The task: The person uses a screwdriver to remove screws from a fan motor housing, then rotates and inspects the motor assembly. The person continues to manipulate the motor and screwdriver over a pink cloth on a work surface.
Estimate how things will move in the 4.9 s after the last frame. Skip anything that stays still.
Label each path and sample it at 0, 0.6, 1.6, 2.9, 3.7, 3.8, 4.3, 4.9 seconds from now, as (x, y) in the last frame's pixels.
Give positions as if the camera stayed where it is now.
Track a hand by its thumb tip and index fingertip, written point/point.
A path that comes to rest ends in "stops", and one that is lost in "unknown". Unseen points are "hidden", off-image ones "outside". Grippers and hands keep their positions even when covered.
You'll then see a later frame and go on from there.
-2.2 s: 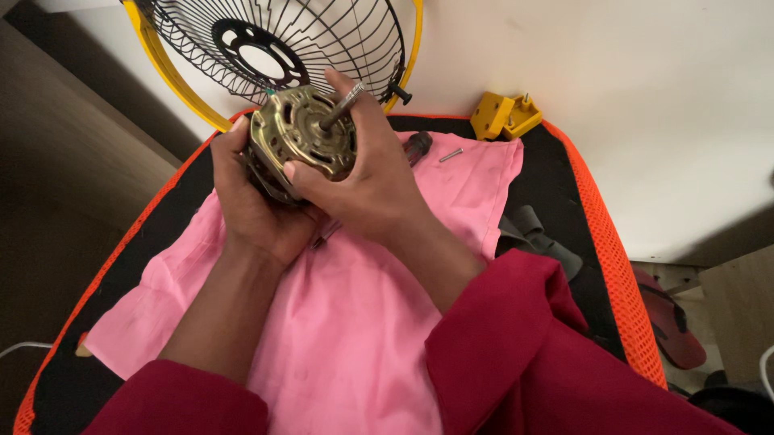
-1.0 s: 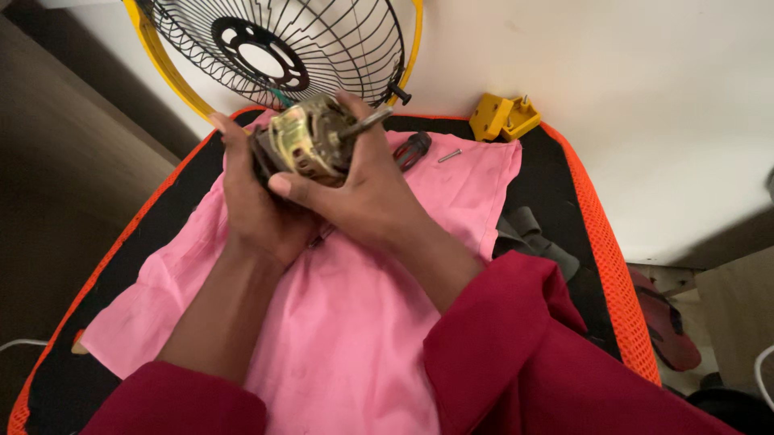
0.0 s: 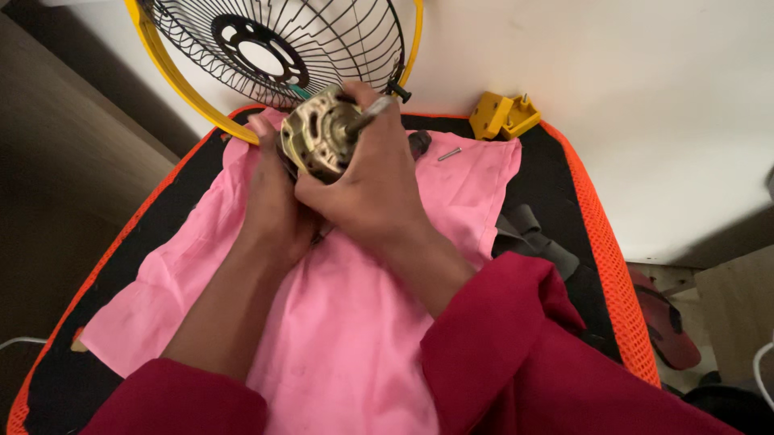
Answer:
brass-colored fan motor: (319, 137) (313, 148) (309, 148) (291, 149) (294, 144) (297, 144) (288, 143) (289, 141)
long silver screw: (449, 153) (449, 153) (443, 114) hidden hidden hidden hidden hidden
left hand: (248, 121)/(330, 113) (230, 125)/(323, 117) (295, 152)/(310, 114) (336, 170)/(267, 107) (346, 164)/(282, 107) (345, 165)/(279, 106) (339, 163)/(278, 104) (339, 165)/(273, 102)
right hand: (307, 178)/(349, 86) (304, 194)/(330, 97) (434, 119)/(431, 92) (318, 153)/(311, 122) (308, 154)/(295, 123) (311, 151)/(300, 124) (314, 169)/(292, 140) (315, 160)/(295, 131)

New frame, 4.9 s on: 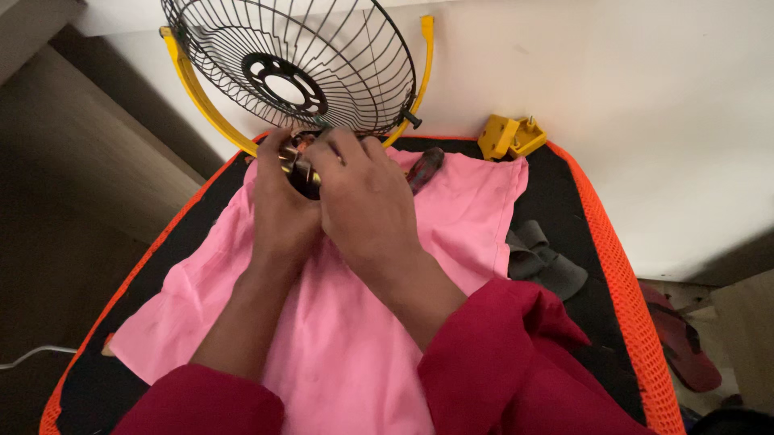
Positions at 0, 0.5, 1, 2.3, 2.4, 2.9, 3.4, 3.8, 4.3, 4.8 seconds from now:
red and black screwdriver: (420, 175) (420, 175) (420, 175) (453, 136) (448, 141) (427, 145) (423, 147) (406, 153) (433, 152) (422, 144)
left hand: (350, 185)/(289, 127) (348, 181)/(285, 131) (352, 179)/(295, 152) (356, 186)/(296, 166) (356, 176)/(290, 161) (354, 175)/(289, 164) (355, 178)/(288, 162) (360, 182)/(291, 159) (353, 175)/(278, 151) (354, 167)/(289, 154)
right hand: (328, 181)/(310, 154) (329, 180)/(334, 127) (363, 159)/(360, 120) (496, 114)/(531, 101) (483, 119)/(523, 109) (452, 127)/(506, 116) (437, 139)/(505, 123) (409, 148)/(481, 125) (446, 146)/(513, 131) (436, 149)/(506, 129)

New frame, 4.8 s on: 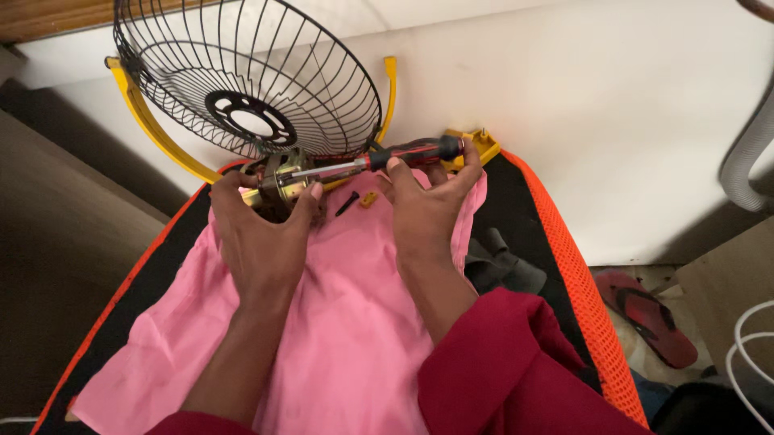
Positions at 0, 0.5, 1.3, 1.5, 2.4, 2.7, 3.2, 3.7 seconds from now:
left hand: (317, 188)/(252, 182) (318, 189)/(251, 185) (318, 195)/(248, 164) stops

